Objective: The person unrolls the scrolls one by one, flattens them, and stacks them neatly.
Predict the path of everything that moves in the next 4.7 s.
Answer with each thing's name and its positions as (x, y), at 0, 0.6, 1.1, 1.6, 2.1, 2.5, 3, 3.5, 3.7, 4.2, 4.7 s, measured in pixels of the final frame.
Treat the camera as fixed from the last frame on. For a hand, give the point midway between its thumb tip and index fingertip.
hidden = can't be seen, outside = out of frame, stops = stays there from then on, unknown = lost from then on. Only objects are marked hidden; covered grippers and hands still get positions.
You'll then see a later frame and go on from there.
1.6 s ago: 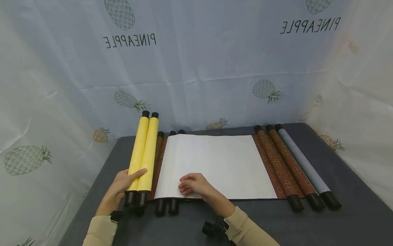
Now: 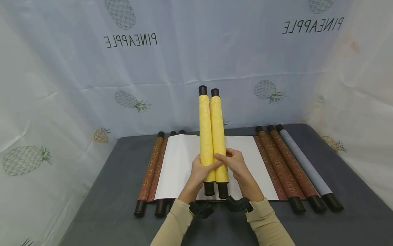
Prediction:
left hand: (216, 159) (215, 159) (210, 157) (209, 157) (205, 154) (203, 156) (202, 152) (204, 152) (202, 152) (199, 153) (194, 149)
right hand: (217, 154) (224, 150) (218, 153) (220, 153) (223, 151) (226, 150) (230, 149) (229, 150) (232, 150) (234, 149) (235, 149)

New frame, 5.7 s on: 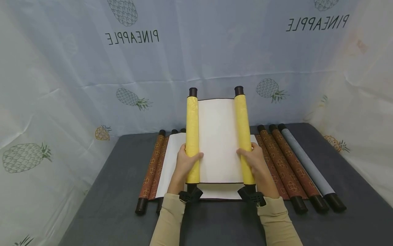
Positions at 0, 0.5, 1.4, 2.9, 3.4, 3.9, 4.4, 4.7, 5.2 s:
left hand: (197, 150) (193, 150) (193, 148) (181, 150) (184, 149) (181, 152) (178, 152) (174, 149) (178, 150)
right hand: (243, 149) (243, 148) (242, 147) (251, 146) (251, 146) (254, 148) stops

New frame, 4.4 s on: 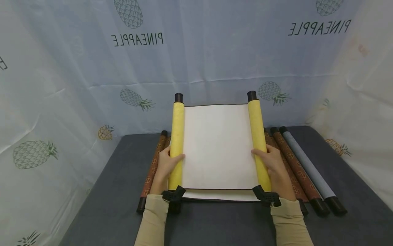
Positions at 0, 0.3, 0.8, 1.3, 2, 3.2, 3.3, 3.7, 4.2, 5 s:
left hand: (180, 153) (176, 150) (180, 151) (176, 151) (173, 153) (170, 151) (170, 151) (170, 152) (167, 149) (166, 152)
right hand: (257, 149) (257, 148) (257, 149) (260, 150) (263, 151) (267, 150) (267, 150) (271, 147) (276, 146) (278, 148)

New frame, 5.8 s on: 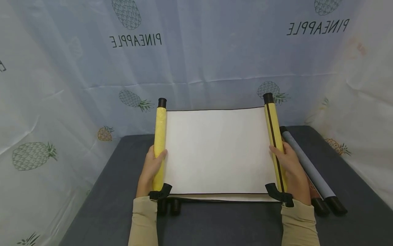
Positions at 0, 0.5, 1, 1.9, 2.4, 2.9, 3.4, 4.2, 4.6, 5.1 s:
left hand: (160, 148) (162, 150) (160, 151) (155, 149) (159, 153) (153, 152) (151, 151) (144, 147) (144, 145) (149, 149)
right hand: (277, 145) (276, 149) (278, 150) (280, 148) (281, 151) (282, 150) (285, 149) (287, 148) (289, 148) (292, 150)

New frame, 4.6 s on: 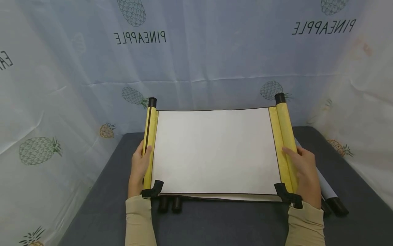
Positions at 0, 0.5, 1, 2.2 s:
yellow scroll with black end caps: (216, 150) (218, 152) (217, 154) (202, 161)
left hand: (147, 142) (152, 147) (146, 146) (139, 154)
right hand: (292, 148) (295, 150) (293, 151) (270, 159)

